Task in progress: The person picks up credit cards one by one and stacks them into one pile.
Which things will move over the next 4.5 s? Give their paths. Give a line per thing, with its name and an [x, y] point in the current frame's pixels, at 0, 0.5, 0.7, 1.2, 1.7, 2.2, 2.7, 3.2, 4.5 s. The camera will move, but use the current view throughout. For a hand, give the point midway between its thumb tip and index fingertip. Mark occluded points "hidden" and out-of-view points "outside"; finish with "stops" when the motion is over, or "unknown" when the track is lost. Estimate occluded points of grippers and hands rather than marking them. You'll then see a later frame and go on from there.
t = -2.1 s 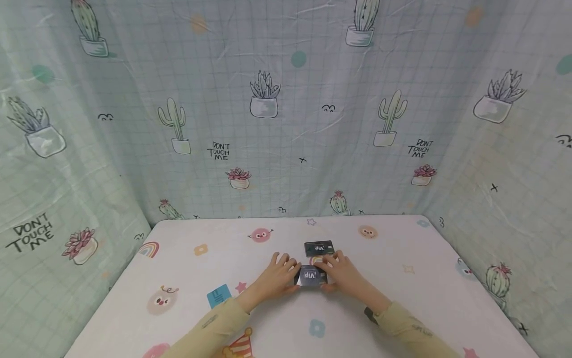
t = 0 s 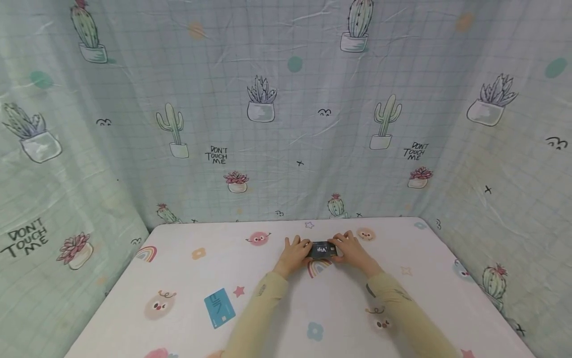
left hand: [310, 251] [308, 254] [308, 253] [307, 253] [307, 254] [307, 254] [306, 254] [306, 254] [294, 269]
right hand: [328, 251] [326, 253] [324, 252] [324, 253] [324, 253] [323, 253] [324, 252] [325, 253] [318, 268]

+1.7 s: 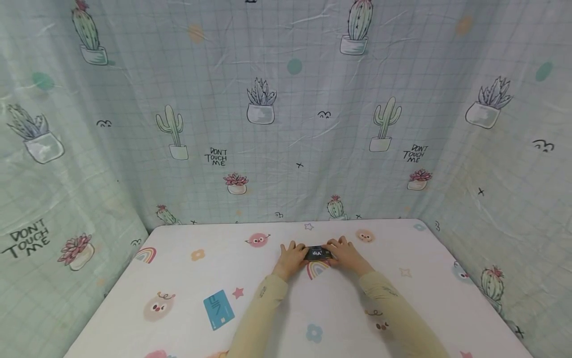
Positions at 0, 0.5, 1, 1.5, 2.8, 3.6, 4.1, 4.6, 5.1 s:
left hand: [307, 256] [306, 255] [306, 255] [306, 256] [294, 271] [269, 295] [248, 304] [224, 301] [218, 304]
right hand: [323, 255] [322, 254] [324, 254] [324, 255] [318, 269] [299, 291] [278, 302] [255, 317] [232, 332]

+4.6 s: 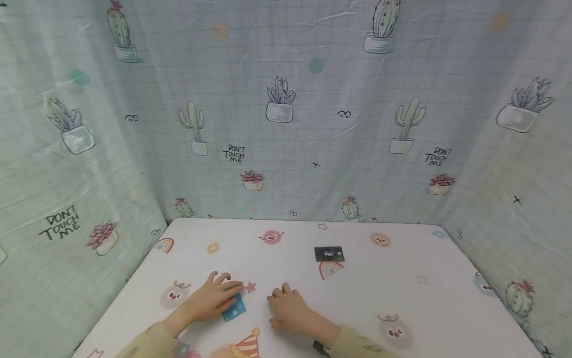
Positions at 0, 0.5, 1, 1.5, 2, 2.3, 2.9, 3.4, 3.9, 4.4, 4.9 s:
left hand: [237, 295] [231, 298] [228, 301] [228, 308] [227, 308] [227, 308] [229, 309] [230, 308] [230, 308] [230, 309] [233, 311]
right hand: [267, 313] [244, 327] [237, 331] [247, 323] [245, 317] [245, 312] stops

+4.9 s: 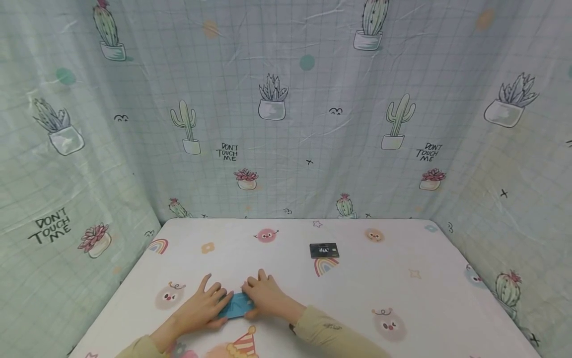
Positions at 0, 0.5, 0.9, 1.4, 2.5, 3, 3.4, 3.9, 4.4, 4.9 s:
blue card: [236, 305] [244, 305] [255, 306] [268, 304] [302, 291] [313, 283] [317, 275] [324, 264] [325, 253] [328, 249]
left hand: [229, 309] [235, 309] [245, 311] [258, 309] [291, 295] [302, 287] [307, 279] [313, 268] [314, 257] [316, 251]
right hand: [242, 305] [251, 304] [261, 306] [275, 304] [308, 291] [318, 283] [324, 275] [330, 265] [332, 254] [335, 250]

